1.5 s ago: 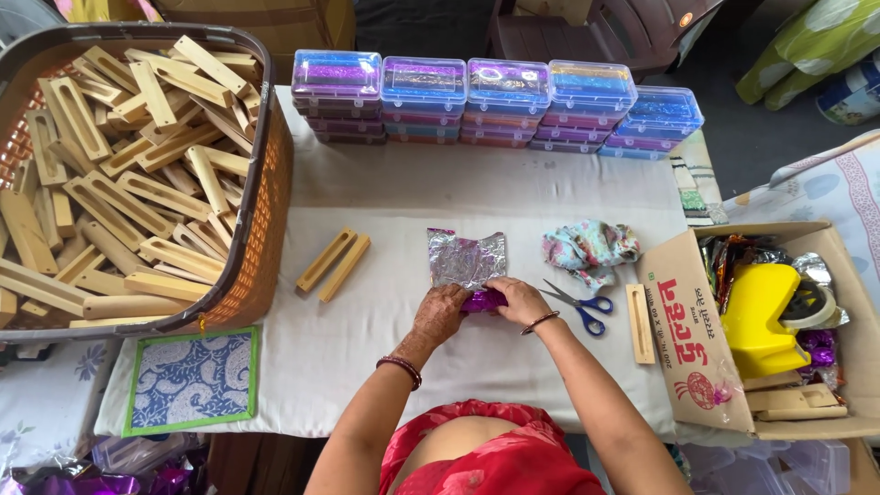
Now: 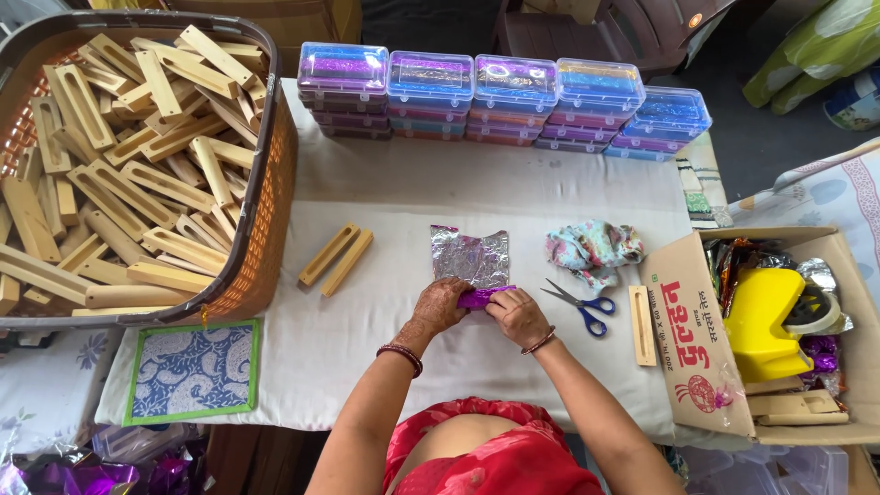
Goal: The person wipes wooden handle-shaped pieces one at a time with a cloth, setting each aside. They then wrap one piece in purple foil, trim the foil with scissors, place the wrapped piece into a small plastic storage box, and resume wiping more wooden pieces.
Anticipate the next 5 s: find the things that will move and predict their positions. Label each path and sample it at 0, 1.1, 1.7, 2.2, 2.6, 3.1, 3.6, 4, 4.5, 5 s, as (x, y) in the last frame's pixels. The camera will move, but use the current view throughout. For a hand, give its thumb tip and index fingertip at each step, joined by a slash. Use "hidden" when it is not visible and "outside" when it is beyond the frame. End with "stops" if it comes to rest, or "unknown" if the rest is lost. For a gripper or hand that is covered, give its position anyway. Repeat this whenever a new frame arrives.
left hand: (469, 310)/(470, 290) (469, 309)/(470, 288) (467, 311)/(469, 288) (465, 306)/(465, 282) (462, 297)/(459, 281) (462, 306)/(459, 289) (462, 299)/(458, 282) (460, 286)/(456, 276) (460, 277)/(463, 273) (459, 274)/(459, 273)
right hand: (493, 311)/(489, 308) (544, 284)/(543, 277) (534, 265)/(532, 259) (491, 295)/(486, 282) (485, 290)/(485, 280) (483, 302)/(482, 281) (491, 307)/(483, 286) (497, 293)/(481, 275) (486, 270)/(491, 243) (488, 260)/(498, 251)

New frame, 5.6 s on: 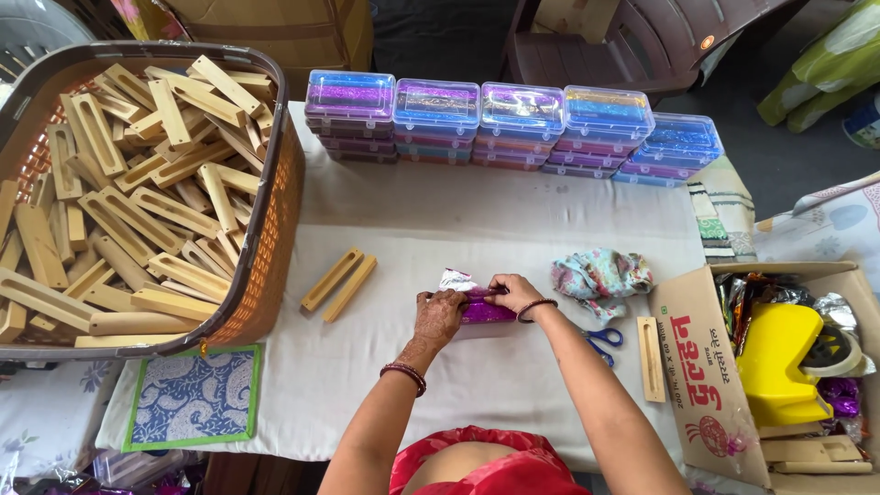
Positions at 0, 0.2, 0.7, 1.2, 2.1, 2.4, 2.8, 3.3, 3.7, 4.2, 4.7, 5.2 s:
purple foil-wrapped wooden piece: (478, 302) (480, 303) (475, 315) (476, 321) (476, 328) (476, 330) (472, 332) (476, 325) (480, 322) (478, 321) (488, 318) (488, 309)
left hand: (464, 305)/(464, 302) (466, 306)/(465, 299) (464, 317)/(443, 270) (461, 329)/(449, 287) (463, 327)/(458, 316) (456, 327)/(462, 321) (456, 341)/(462, 325) (454, 334)/(460, 326) (470, 309)/(472, 305) (469, 307)/(474, 300) (478, 332)/(481, 318) (477, 328)/(488, 313)
right hand: (485, 299)/(490, 291) (485, 305)/(487, 292) (491, 319)/(485, 303) (493, 323)/(487, 304) (501, 322)/(489, 313) (500, 331)/(491, 327) (500, 336)/(490, 323) (499, 330)/(493, 321) (499, 328)/(494, 322) (500, 328)/(494, 322) (501, 312)/(493, 307) (550, 317)/(555, 303)

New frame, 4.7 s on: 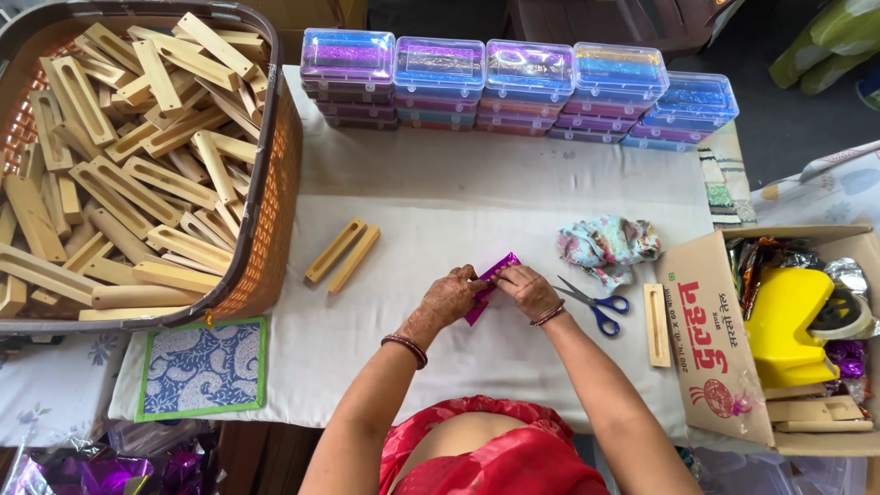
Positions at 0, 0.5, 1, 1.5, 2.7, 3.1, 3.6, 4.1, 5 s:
purple foil-wrapped wooden piece: (491, 286) (491, 277) (478, 265) (471, 267) stops
blue-handled scissors: (595, 304) (595, 304) (579, 309) (555, 343) (504, 348) (502, 339) (501, 334) (498, 328) (496, 321)
left hand: (481, 300)/(483, 286) (479, 297)/(490, 281) (477, 294)/(478, 267) (481, 281)/(474, 255) (479, 286)/(473, 253) (481, 287)/(474, 253) stops
right hand: (504, 280)/(496, 275) (553, 285)/(558, 271) (585, 323)/(602, 310) (571, 364)/(578, 338) (500, 365)/(518, 381) (496, 351)/(514, 372) (497, 345)/(509, 365) (494, 338)/(507, 361) (493, 332)/(503, 353)

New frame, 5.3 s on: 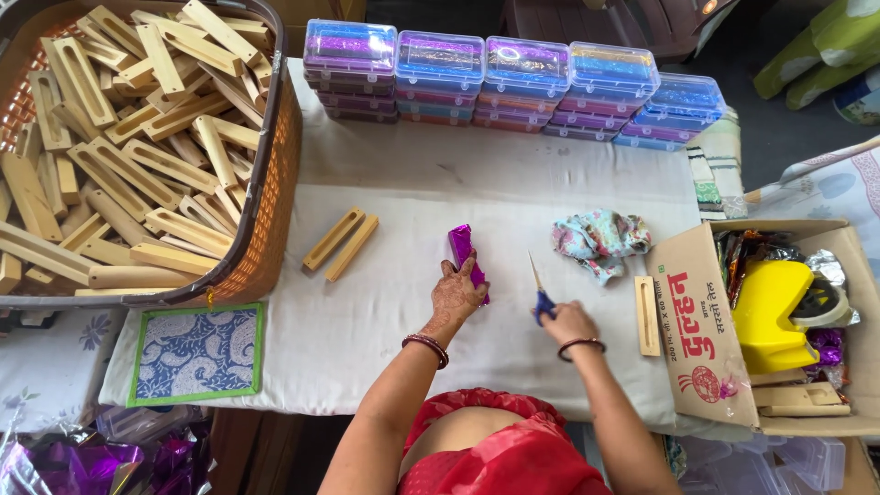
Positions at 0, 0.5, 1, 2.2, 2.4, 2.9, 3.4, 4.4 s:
purple foil-wrapped wooden piece: (467, 261) (477, 263) (475, 279) (475, 283) (482, 283) (482, 299) (484, 300) (494, 306)
blue-handled scissors: (542, 296) (575, 296) (561, 294) (573, 295) stops
left hand: (485, 288)/(472, 250) (458, 293)/(473, 254) (442, 291)/(481, 256) (452, 295)/(467, 285) (466, 294)/(473, 282) (463, 296)/(472, 286) (475, 295)/(472, 289) (489, 323)/(477, 306)
right hand: (534, 311)/(553, 316) (582, 316)/(594, 314) (573, 314)/(580, 305) (499, 289)/(492, 279) (503, 286)/(495, 278) (499, 298)/(496, 293) (494, 315)/(492, 297) outside

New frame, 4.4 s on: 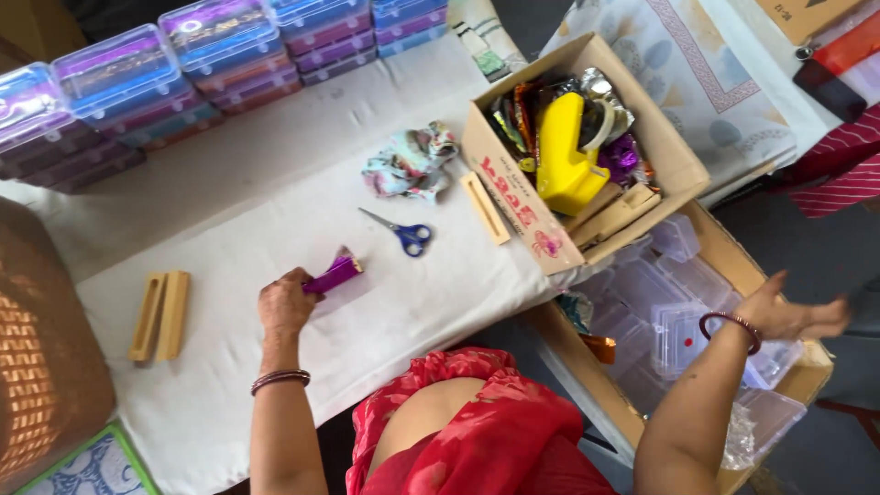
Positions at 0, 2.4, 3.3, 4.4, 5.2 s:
purple foil-wrapped wooden piece: (327, 278) (336, 280) (317, 269) (347, 228) (289, 196)
clear plastic box with red dot: (687, 340) (767, 277) (326, 220) (316, 212) (298, 200)
left hand: (325, 295)/(310, 283) (340, 289)/(327, 282) (328, 278)/(318, 268) (277, 224)/(276, 230) (277, 224)/(266, 211)
right hand: (778, 273)/(841, 293) (729, 268)/(746, 255) (338, 210)/(354, 202) (387, 232)/(381, 212) (318, 204)/(312, 186)

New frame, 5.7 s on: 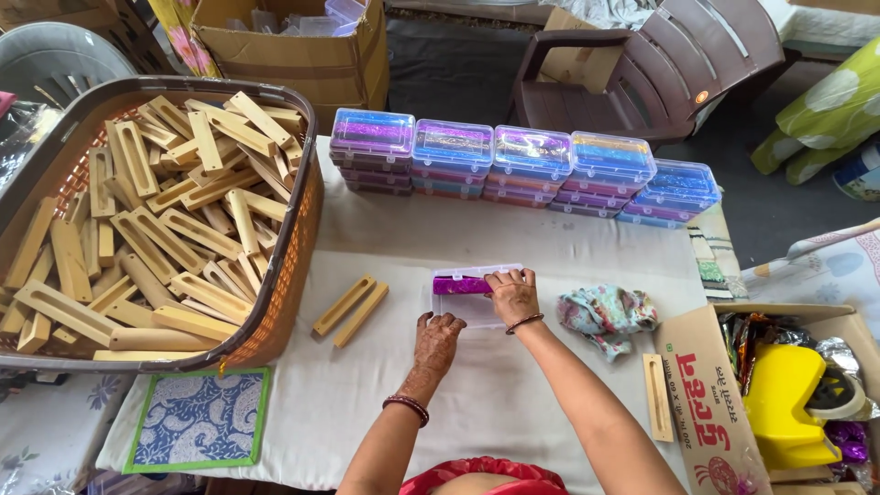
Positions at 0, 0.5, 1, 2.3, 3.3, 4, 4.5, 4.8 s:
purple foil-wrapped wooden piece: (470, 285) (463, 287) (465, 289) (574, 240) stops
light blue floral cloth: (606, 313) (606, 313) (606, 313) (596, 304) (515, 327) (541, 349) (479, 324) (513, 314)
clear plastic box with red dot: (476, 296) (470, 294) (471, 301) (576, 245) stops
slotted wooden piece: (342, 305) (342, 305) (342, 305) (354, 291) (464, 324) (474, 324) (506, 317) (469, 331)
slotted wooden piece: (362, 313) (362, 313) (362, 313) (373, 303) (467, 340) (481, 338) (511, 331) (473, 344)
left hand: (451, 331)/(462, 324) (451, 333)/(462, 327) (454, 333)/(461, 330) (371, 317)/(346, 299) (452, 354)/(440, 336) (459, 353)/(448, 326) (455, 367)/(444, 313) (464, 359)/(446, 312)
right hand: (487, 292)/(488, 278) (482, 292)/(478, 281) (490, 289)/(481, 278) (580, 296)/(623, 274) (507, 343)/(499, 336) (542, 350)/(536, 344) (480, 350)/(467, 340) (497, 332)/(496, 323)

